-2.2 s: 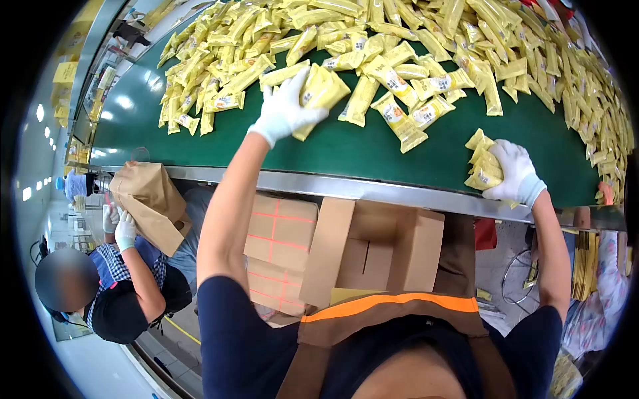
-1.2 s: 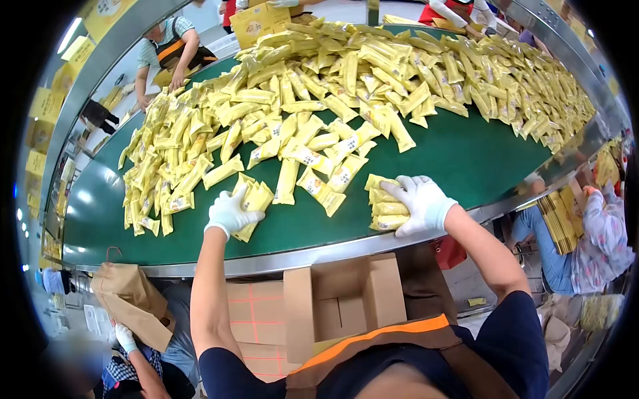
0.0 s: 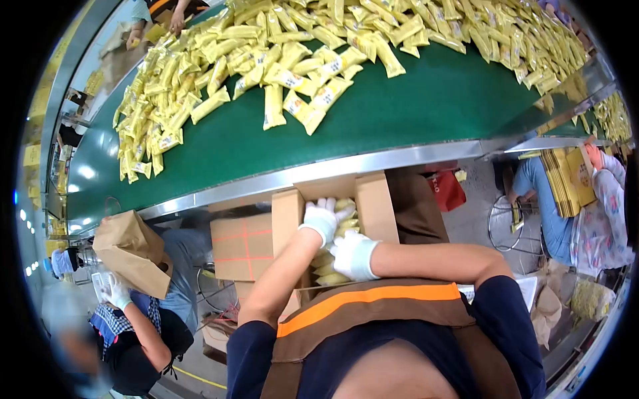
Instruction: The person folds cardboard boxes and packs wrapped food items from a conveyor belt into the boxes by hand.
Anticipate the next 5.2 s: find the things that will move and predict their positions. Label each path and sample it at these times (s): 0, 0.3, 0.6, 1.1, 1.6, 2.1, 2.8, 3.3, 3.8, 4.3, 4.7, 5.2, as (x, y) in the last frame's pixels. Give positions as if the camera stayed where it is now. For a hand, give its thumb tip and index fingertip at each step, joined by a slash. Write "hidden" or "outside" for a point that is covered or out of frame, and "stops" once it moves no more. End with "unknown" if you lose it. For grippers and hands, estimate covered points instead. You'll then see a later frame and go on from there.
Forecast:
bunch of yellow snack packets: (329, 265) (336, 253) (343, 240) stops
bunch of yellow snack packets: hidden hidden hidden (278, 133) (310, 137) (305, 142) (306, 128) (308, 135) (270, 115) (271, 122) (275, 134) (276, 166)
bunch of yellow snack packets: hidden hidden hidden (393, 114) (390, 88) (356, 98) (344, 64) (365, 95) (346, 49) (391, 113) (391, 122) (384, 188)
left hand: (334, 236)/(350, 208) (340, 221)/(347, 210) (315, 92)/(300, 77) (276, 151)/(270, 122) (303, 154)/(304, 123) (301, 154)/(296, 129) (308, 146)/(304, 112) (308, 153)/(304, 108) (277, 127)/(261, 97) (281, 136)/(257, 102) (283, 150)/(262, 107) (281, 185)/(283, 153)
right hand: (349, 272)/(340, 265) (348, 264)/(333, 258) (299, 60)/(302, 48) (386, 108)/(380, 85) (375, 77)/(381, 82) (358, 112)/(358, 86) (325, 61)/(335, 61) (361, 111)/(367, 81) (334, 56)/(346, 41) (390, 126)/(386, 90) (393, 139)/(386, 106) (397, 212)/(366, 155)

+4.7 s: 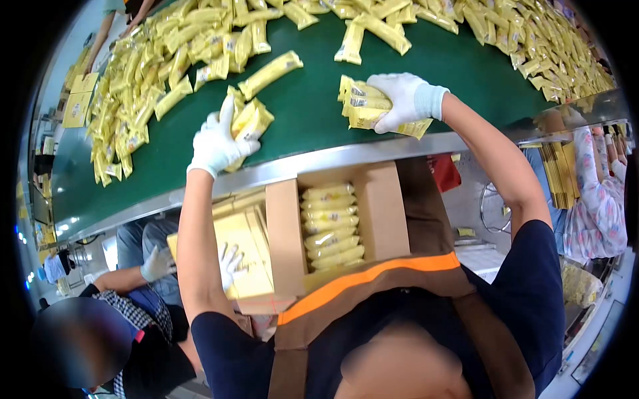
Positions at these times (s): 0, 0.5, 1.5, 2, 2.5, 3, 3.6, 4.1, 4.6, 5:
bunch of yellow snack packets: (246, 125) (247, 167) (353, 208) (338, 199) stops
bunch of yellow snack packets: (377, 107) (370, 191) (341, 265) (343, 245) (343, 245) (343, 245) (343, 245) (343, 245) (343, 245) hidden
bunch of yellow snack packets: hidden hidden (279, 71) (284, 65) (315, 95) (274, 124) (264, 122) (269, 127) (227, 133) (329, 165)
bunch of yellow snack packets: hidden hidden hidden hidden (396, 86) (416, 46) (349, 55) (314, 104) (366, 178) (332, 262)
left hand: (256, 145)/(230, 97) (254, 193)/(253, 153) (349, 233)/(364, 186) (299, 68)/(289, 39) (309, 105)/(311, 70) (280, 137)/(271, 101) (267, 137)/(257, 107) (265, 149)/(261, 112) (241, 131)/(229, 113) (342, 202)/(347, 157)
right hand: (381, 130)/(373, 90) (386, 227)/(350, 158) (366, 271)/(360, 265) (398, 1)/outside (415, 54)/(399, 38) (422, 62)/(425, 47) (346, 74)/(347, 50) (323, 114)/(312, 90) (388, 194)/(353, 154) (344, 275)/(325, 256)

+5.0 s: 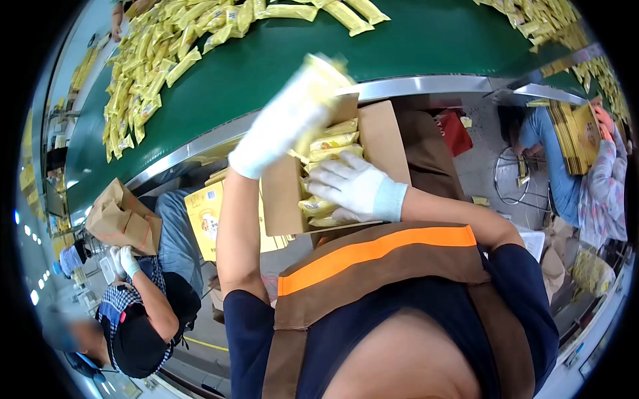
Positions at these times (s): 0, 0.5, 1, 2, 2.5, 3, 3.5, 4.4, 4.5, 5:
open cardboard box: (334, 170) (332, 167) (308, 178) hidden hidden hidden hidden hidden hidden hidden
yellow printed cardboard box: (235, 217) (235, 217) (235, 217) (235, 217) (235, 217) (238, 218) (229, 233) (392, 206) (393, 209) (372, 170)
stack of flat yellow boxes: (237, 216) (237, 216) (237, 216) (237, 216) (237, 216) (242, 217) (237, 234) (394, 207) (395, 211) (372, 176)
bunch of yellow snack packets: (318, 100) (332, 149) (326, 151) hidden hidden hidden hidden hidden hidden hidden
bunch of yellow snack packets: (324, 195) (332, 192) (317, 225) hidden hidden hidden hidden hidden hidden hidden
left hand: (317, 110)/(326, 81) (352, 160)/(351, 128) (239, 152)/(225, 138) unknown
right hand: (336, 209)/(317, 187) (384, 160)/(358, 160) (372, 202)/(364, 193) unknown

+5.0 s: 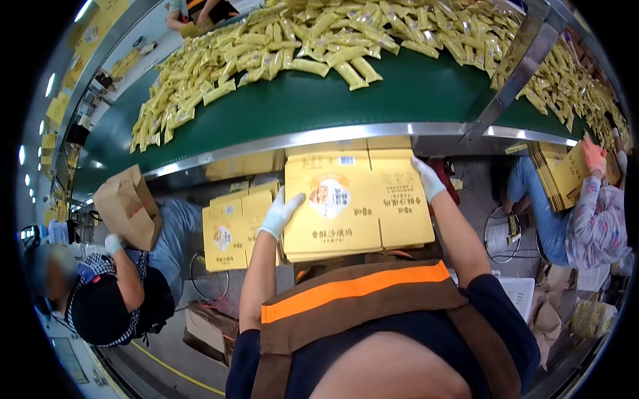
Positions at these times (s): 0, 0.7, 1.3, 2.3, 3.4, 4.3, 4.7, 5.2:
yellow printed cardboard box: (354, 199) (344, 192) (342, 192) (332, 142) (335, 181) (336, 171) (343, 177) (332, 181)
stack of flat yellow boxes: (354, 204) (348, 196) (347, 197) (390, 183) stops
left hand: (302, 196)/(290, 189) (294, 192)/(281, 182) (285, 189)/(273, 181) (231, 146)/(241, 105) (287, 136)/(290, 122) (312, 176)/(299, 139) (310, 177)/(289, 150) (305, 182)/(288, 153)
right hand: (408, 159)/(398, 157) (404, 171)/(406, 157) (407, 172)/(413, 150) (355, 149)/(365, 149) (401, 182)/(380, 170) (364, 170)/(359, 135) (385, 158)/(385, 133) (356, 181)/(369, 149)

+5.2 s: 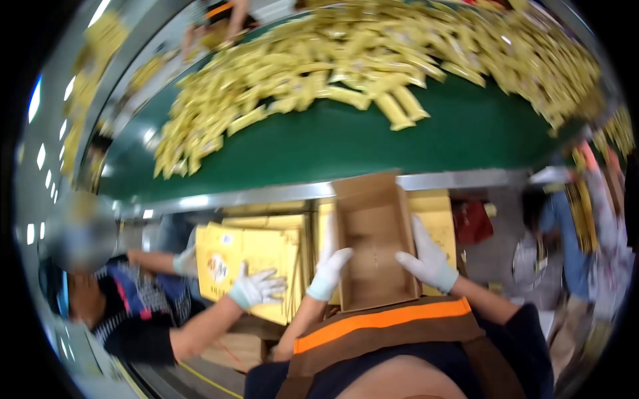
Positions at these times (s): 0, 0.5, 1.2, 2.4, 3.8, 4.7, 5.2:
bunch of yellow snack packets: hidden hidden hidden (387, 123) (339, 146) (365, 129) (369, 132)
bunch of yellow snack packets: hidden hidden hidden (419, 155) (411, 140) (386, 104) (446, 156)
left hand: (348, 252)/(330, 215) (269, 115)/(255, 113) (345, 150)/(336, 124) (387, 136)/(381, 109) (336, 148)/(333, 137) (367, 140)/(365, 113) (368, 144)/(373, 116)
right hand: (401, 254)/(416, 213) (426, 66)/(434, 62) (489, 60)/(499, 60) (423, 165)/(418, 142) (412, 132)/(417, 130) (381, 92)/(394, 90) (450, 163)/(449, 137)

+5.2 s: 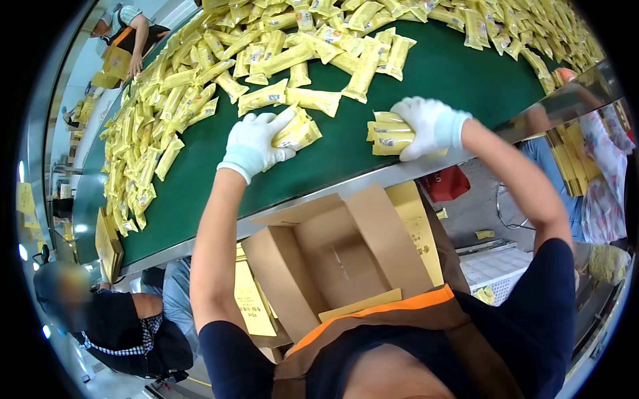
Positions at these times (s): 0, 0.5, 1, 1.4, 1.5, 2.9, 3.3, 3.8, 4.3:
bunch of yellow snack packets: (293, 133) (302, 130) (311, 129) (320, 130) (322, 130) (350, 234) (334, 231) stops
bunch of yellow snack packets: (397, 135) (389, 101) (401, 123) (377, 98) (358, 78) (353, 287) (360, 273) (352, 273) (352, 273)
yellow snack packet: hidden hidden hidden hidden hidden (248, 115) (248, 115) (252, 118) (237, 165)
left hand: (293, 153)/(291, 114) (311, 144)/(298, 94) (313, 150)/(302, 97) (325, 156)/(311, 109) (327, 156)/(312, 107) (346, 254)/(354, 210) (356, 263)/(360, 237) (264, 95)/(245, 85) (261, 174)/(250, 144)
right hand: (403, 151)/(396, 114) (395, 122)/(385, 86) (415, 144)/(410, 104) (377, 118)/(387, 84) (358, 99)/(375, 69) (372, 307)/(346, 291) (362, 308)/(352, 301) (307, 46)/(319, 26) (348, 85)/(353, 58)

